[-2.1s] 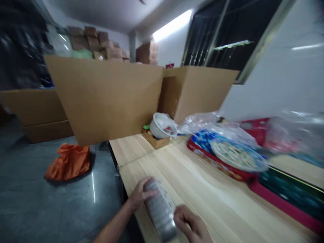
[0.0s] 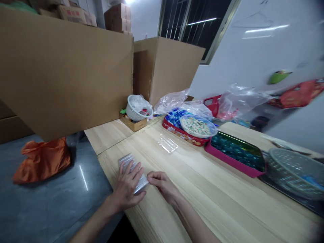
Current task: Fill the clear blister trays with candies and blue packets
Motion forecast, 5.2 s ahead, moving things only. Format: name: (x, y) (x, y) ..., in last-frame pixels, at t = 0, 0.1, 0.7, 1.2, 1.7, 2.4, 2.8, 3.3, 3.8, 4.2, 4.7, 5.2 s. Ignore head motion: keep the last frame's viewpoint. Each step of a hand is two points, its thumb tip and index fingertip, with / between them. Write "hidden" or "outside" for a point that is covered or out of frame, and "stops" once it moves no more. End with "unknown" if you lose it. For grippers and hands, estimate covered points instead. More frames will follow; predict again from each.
stack of clear blister trays: (133, 173) (132, 174) (128, 172) (129, 173) (130, 170) (115, 164) (115, 162) (115, 163) (131, 177) (152, 187) (158, 190) (157, 191)
clear blister tray: (168, 143) (168, 143) (168, 143) (168, 143) (167, 132) (158, 130) stops
clear blister tray: hidden hidden (148, 155) (156, 152) (158, 140) (154, 138) stops
clear blister tray: hidden hidden hidden hidden hidden hidden hidden (131, 147) (146, 150) stops
clear blister tray: hidden hidden hidden hidden hidden hidden hidden hidden hidden hidden (181, 170) (184, 147)
left hand: (141, 191)/(144, 170) (140, 191)/(142, 170) (137, 185)/(140, 167) (137, 184)/(140, 167) (132, 173)/(140, 168) (124, 176)/(124, 158) (122, 172)/(123, 156) (124, 172)/(125, 157) (140, 190)/(141, 170) (166, 208)/(163, 183) (170, 210)/(170, 185) (170, 211)/(169, 186)
right hand: (147, 180)/(148, 183) (145, 179)/(147, 182) (158, 158)/(159, 163) (159, 157)/(164, 147) (160, 139)/(162, 136) (124, 162)/(127, 166) (124, 160)/(127, 164) (137, 153)/(138, 156) (143, 175)/(145, 180) (166, 187)/(169, 193) (192, 167)/(193, 172) (169, 196)/(172, 200)

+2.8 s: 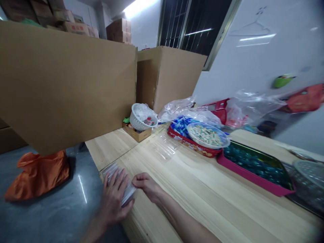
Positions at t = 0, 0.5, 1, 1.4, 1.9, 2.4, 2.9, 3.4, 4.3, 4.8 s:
stack of clear blister trays: (119, 184) (120, 185) (140, 205) (167, 219) (175, 224) (174, 226) (162, 232) (162, 230) (162, 230) (154, 241)
clear blister tray: hidden (137, 164) (153, 167) stops
clear blister tray: hidden hidden hidden hidden (187, 183) (191, 159) stops
clear blister tray: hidden hidden hidden hidden hidden hidden (182, 193) (186, 184) (187, 172) (187, 172)
left hand: (129, 196)/(130, 176) (131, 197)/(131, 177) (152, 223)/(152, 195) outside/(180, 215) outside/(189, 218) outside/(189, 219) outside/(177, 225) outside/(176, 223) outside/(175, 223) outside/(168, 230)
right hand: (131, 183)/(135, 187) (145, 171)/(145, 174) (156, 203)/(157, 209) (186, 222)/(190, 228) (211, 189)/(212, 194) (193, 237)/(195, 240) (195, 189)/(196, 187) (192, 188)/(194, 177) (181, 241)/outside outside

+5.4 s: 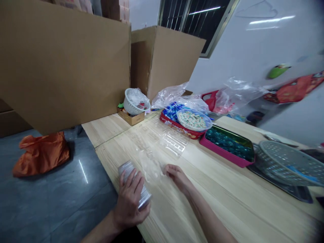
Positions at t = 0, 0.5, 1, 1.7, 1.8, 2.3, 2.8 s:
stack of clear blister trays: (135, 185) (133, 185) (131, 190) (173, 240) outside outside outside
clear blister tray: (151, 165) (165, 162) stops
clear blister tray: hidden hidden (145, 179) (160, 183) stops
clear blister tray: hidden hidden hidden hidden hidden (205, 233) (229, 211)
left hand: (147, 199)/(146, 180) (146, 200)/(145, 180) (141, 207)/(143, 186) outside/(189, 239) outside outside outside
right hand: (165, 167)/(167, 173) (143, 187)/(147, 193) (155, 178)/(158, 183) outside outside outside (228, 238)/(226, 242)

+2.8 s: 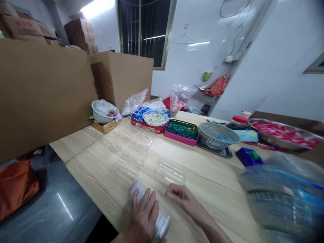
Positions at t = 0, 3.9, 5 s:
stack of clear blister trays: (149, 210) hidden (138, 202)
right hand: (167, 191)/(170, 196) (166, 222)/(168, 224) (157, 176)/(156, 169)

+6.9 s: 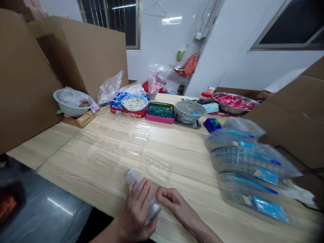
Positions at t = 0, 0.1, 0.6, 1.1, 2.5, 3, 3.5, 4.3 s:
stack of clear blister trays: (142, 194) (141, 195) (128, 203) (121, 204) hidden (124, 189) (132, 192) (132, 203)
clear blister tray: (157, 167) (157, 167) (157, 167) (157, 167) (160, 132) stops
clear blister tray: hidden hidden hidden hidden hidden hidden (137, 189) (161, 163)
left hand: (154, 211)/(155, 188) (152, 214)/(153, 190) (140, 222)/(142, 197) (133, 226)/(136, 203) unknown
right hand: (156, 195)/(161, 205) (154, 199)/(158, 208) (140, 208)/(147, 214) (141, 197)/(147, 206) (168, 139)/(164, 133) (138, 202)/(139, 202) (148, 197)/(153, 201) (143, 211)/(148, 216)

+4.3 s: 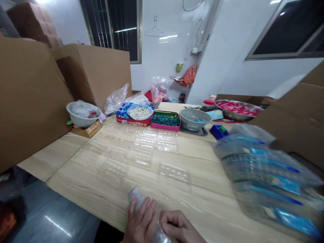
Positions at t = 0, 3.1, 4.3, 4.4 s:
stack of clear blister trays: (148, 217) (142, 214) (126, 221) (126, 220)
clear blister tray: hidden (167, 200) (172, 184) (172, 184)
left hand: (156, 222)/(158, 215) (155, 222)/(158, 218) (131, 230)/(136, 222) (130, 230)/(135, 220)
right hand: (162, 226)/(167, 233) (175, 195)/(177, 200) (145, 201)/(154, 207) (146, 195)/(155, 200)

